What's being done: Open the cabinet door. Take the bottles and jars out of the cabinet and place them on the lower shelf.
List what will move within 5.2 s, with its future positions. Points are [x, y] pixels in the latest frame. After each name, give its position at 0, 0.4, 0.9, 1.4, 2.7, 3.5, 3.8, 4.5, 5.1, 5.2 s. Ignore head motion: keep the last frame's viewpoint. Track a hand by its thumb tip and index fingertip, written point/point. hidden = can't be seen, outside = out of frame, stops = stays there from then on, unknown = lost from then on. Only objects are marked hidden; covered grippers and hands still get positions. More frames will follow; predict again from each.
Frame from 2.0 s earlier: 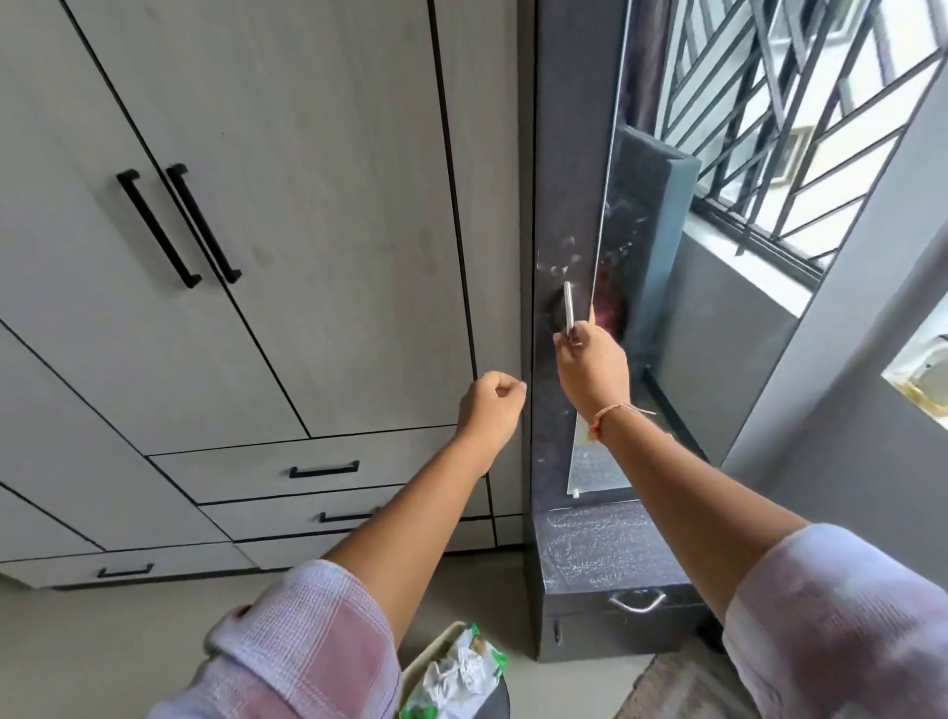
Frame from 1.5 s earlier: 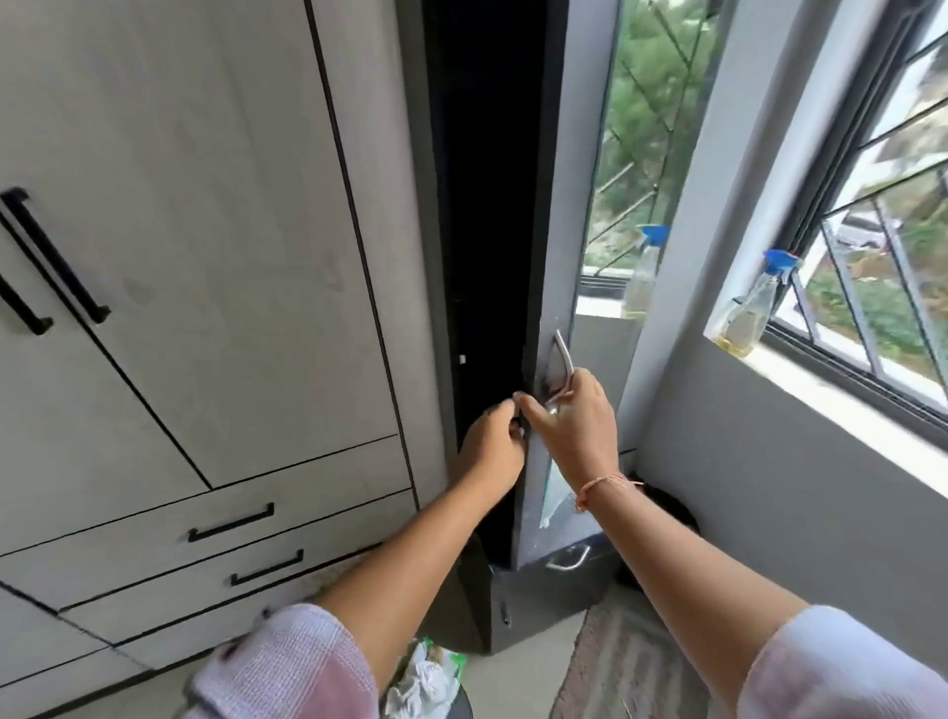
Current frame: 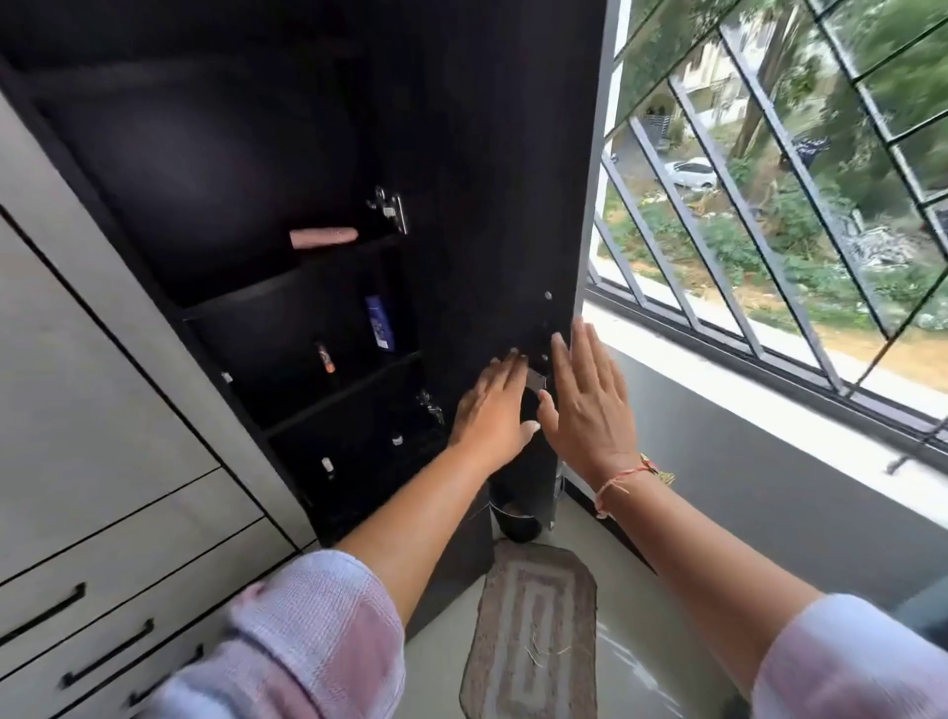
mirrored cabinet door: [496, 237] [498, 240] [474, 348] stops
pink bottle: [323, 237] [323, 237] [323, 237] [322, 232] [348, 480] [359, 510] [355, 501] stops
left hand: [533, 419]/[518, 350] [492, 421]/[482, 352] [356, 312]/[334, 274] [311, 234]/[303, 206] [342, 483]/[332, 474] [353, 516]/[339, 510] [351, 502]/[332, 494] [338, 349]/[310, 345] [332, 350]/[328, 351] [334, 355]/[330, 356]
right hand: [546, 397]/[562, 338] [501, 403]/[511, 349] [372, 306]/[380, 267] [335, 235]/[339, 211] [379, 447]/[381, 449] [384, 484]/[385, 477] [382, 471]/[383, 463] [369, 337]/[390, 316] [359, 328]/[371, 325] [356, 337]/[368, 335]

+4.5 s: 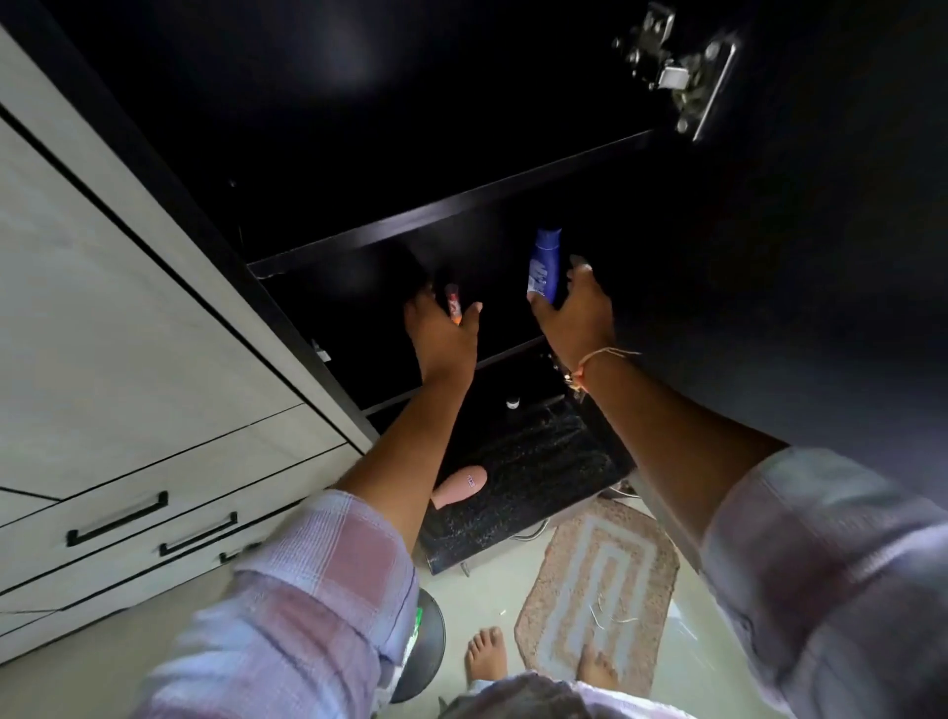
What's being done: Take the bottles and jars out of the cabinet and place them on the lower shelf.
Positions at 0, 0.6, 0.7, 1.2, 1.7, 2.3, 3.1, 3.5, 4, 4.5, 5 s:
blue lotion bottle: [544, 267] [531, 278] [530, 295] [523, 464] [496, 496] [489, 505] stops
small orange tube: [453, 302] [446, 315] [452, 327] [444, 500] [444, 516] [450, 521] stops
white-capped nail polish bottle: [428, 426] [428, 426] [428, 426] [428, 426] [428, 426] [428, 426] [428, 426] [434, 429] [427, 445] [428, 472] [427, 471]
small black-capped bottle: [512, 400] [512, 400] [512, 400] [512, 400] [512, 400] [512, 400] [512, 400] [511, 402] [493, 420] [467, 456] [465, 457]
left hand: [478, 304]/[435, 287] [468, 304]/[461, 302] [474, 318]/[466, 315] [461, 503]/[455, 497] [457, 521]/[452, 513] [467, 531]/[457, 518] [436, 483]/[428, 458] [437, 427]/[432, 405] [424, 444]/[425, 430] [424, 473]/[427, 454] [434, 473]/[420, 444]
right hand: [529, 295]/[564, 262] [520, 281]/[535, 274] [517, 301]/[533, 299] [513, 476]/[528, 468] [488, 506]/[498, 495] [485, 523]/[493, 502] [518, 456]/[520, 429] [508, 402]/[505, 381] [492, 419]/[490, 408] [470, 455]/[461, 446] [470, 457]/[459, 437]

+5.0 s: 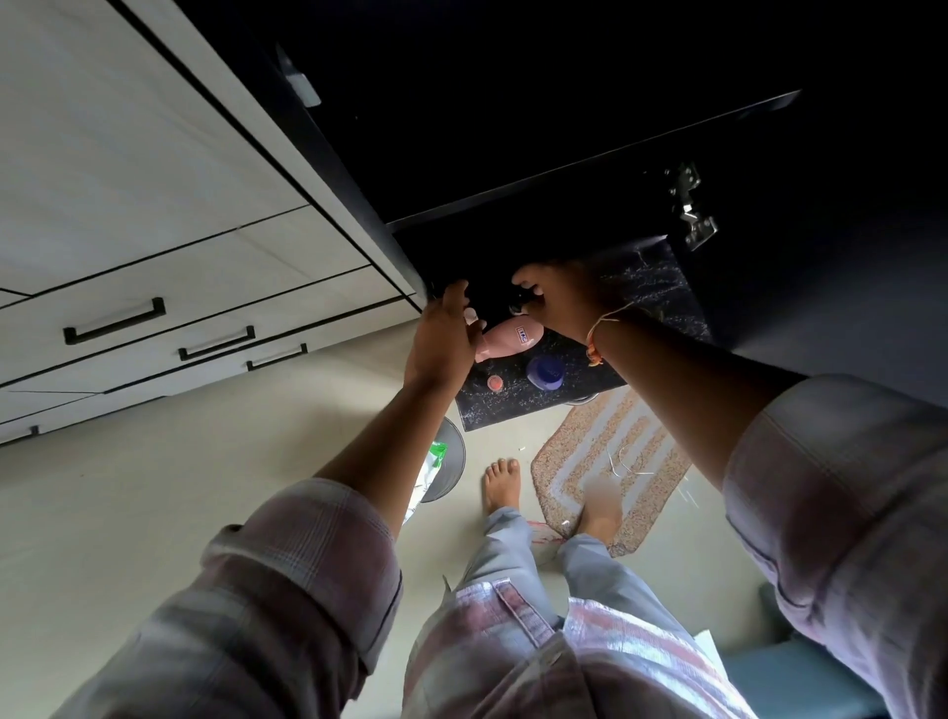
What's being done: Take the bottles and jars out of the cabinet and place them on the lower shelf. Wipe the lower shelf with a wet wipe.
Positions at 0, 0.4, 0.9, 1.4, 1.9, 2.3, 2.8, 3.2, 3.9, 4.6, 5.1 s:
white wet wipe: hidden hidden hidden hidden [383, 475] [372, 475] [398, 535] [553, 515] [626, 372] [683, 340] [694, 337]
left hand: [479, 322]/[465, 281] [463, 336]/[450, 313] [379, 527]/[378, 513] [386, 533]/[380, 530] [400, 496]/[393, 485] [379, 487]/[377, 476] [392, 523]/[380, 513] [544, 526]/[547, 519] [604, 432]/[596, 376] stops
right hand: [529, 307]/[517, 279] [555, 305]/[561, 287] [440, 519]/[438, 500] [414, 524]/[411, 490] [417, 501]/[422, 477] [425, 497]/[429, 474] [397, 532]/[402, 527] [561, 533]/[556, 519] [641, 378]/[626, 360] [695, 356]/[690, 337] [688, 375]/[691, 372]

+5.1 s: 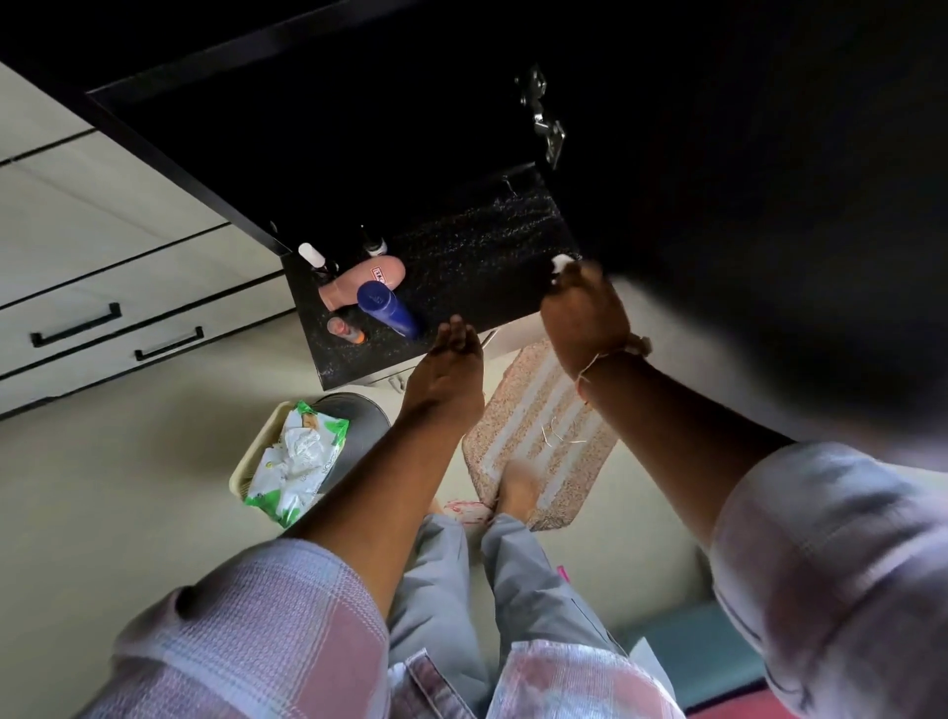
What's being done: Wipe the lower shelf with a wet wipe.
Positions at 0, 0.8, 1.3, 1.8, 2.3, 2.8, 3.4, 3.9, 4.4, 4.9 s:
white wet wipe: [563, 265] [553, 247] [537, 200] [551, 225] [502, 163] [520, 170] [514, 167] [521, 256] [510, 169] [435, 212]
right hand: [559, 308]/[566, 307] [541, 294]/[549, 276] [527, 230]/[536, 200] [532, 254]/[540, 240] [504, 226]/[483, 171] [519, 210]/[519, 172] [489, 206]/[508, 170] [524, 299]/[511, 251] [500, 208]/[505, 174] [456, 235]/[423, 207]

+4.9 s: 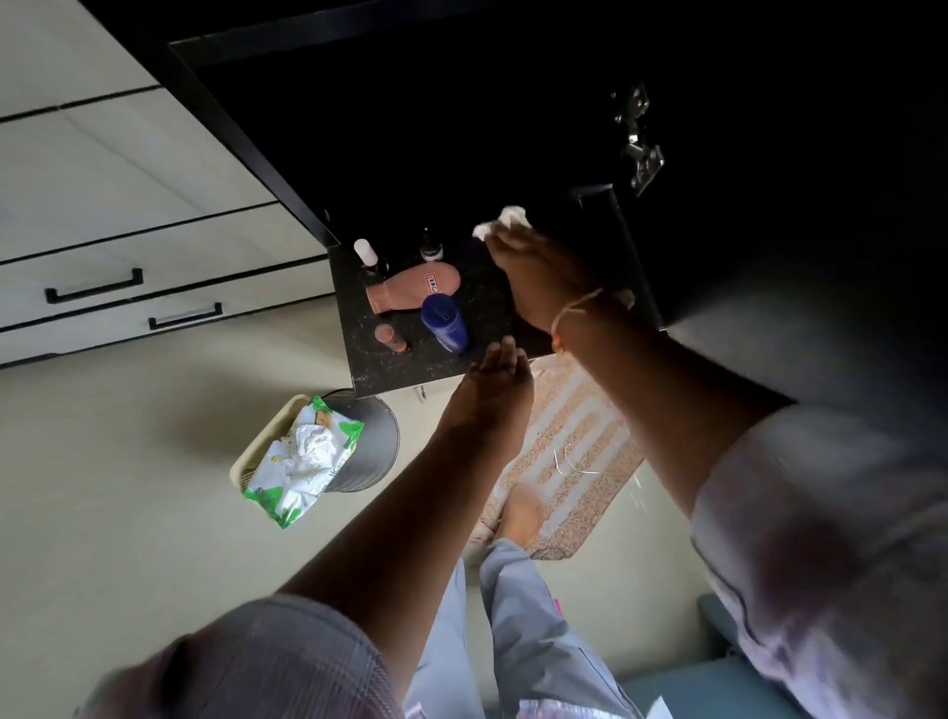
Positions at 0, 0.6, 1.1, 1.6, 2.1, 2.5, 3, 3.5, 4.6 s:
white wet wipe: [504, 224] [542, 315] [493, 218] [546, 333] [523, 344] [595, 312] [619, 251] [514, 235] [540, 345]
left hand: [510, 419]/[513, 343] [503, 405]/[516, 337] [510, 410]/[515, 341] [513, 423]/[506, 360] [498, 422]/[491, 357] [506, 401]/[491, 350] [509, 417]/[495, 357] [506, 414]/[496, 352] [503, 410]/[492, 350]
right hand: [522, 252]/[490, 217] [588, 360]/[530, 324] [518, 255]/[482, 223] [591, 376]/[538, 343] [548, 391]/[511, 361] [595, 362]/[576, 320] [608, 286]/[613, 242] [527, 276]/[494, 241] [573, 395]/[529, 354]

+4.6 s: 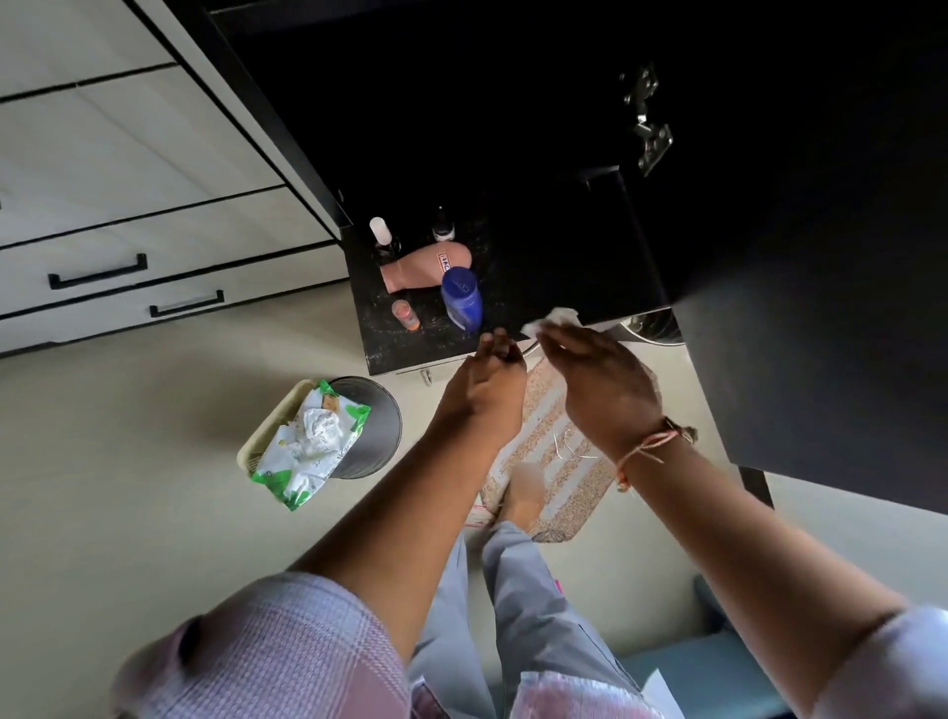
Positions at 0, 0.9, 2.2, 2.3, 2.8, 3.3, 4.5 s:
white wet wipe: [551, 322] [600, 268] [560, 159] [519, 167] [520, 167] [560, 297] [557, 287]
left hand: [515, 385]/[504, 328] [511, 389]/[510, 331] [504, 397]/[501, 331] [504, 396]/[503, 333] [511, 394]/[504, 333] [505, 391]/[510, 326] [471, 356]/[466, 344]
right hand: [584, 369]/[540, 331] [590, 331]/[578, 290] [554, 186]/[552, 179] [513, 204]/[502, 181] [519, 207]/[503, 183] [581, 315]/[544, 302] [562, 288]/[561, 276]

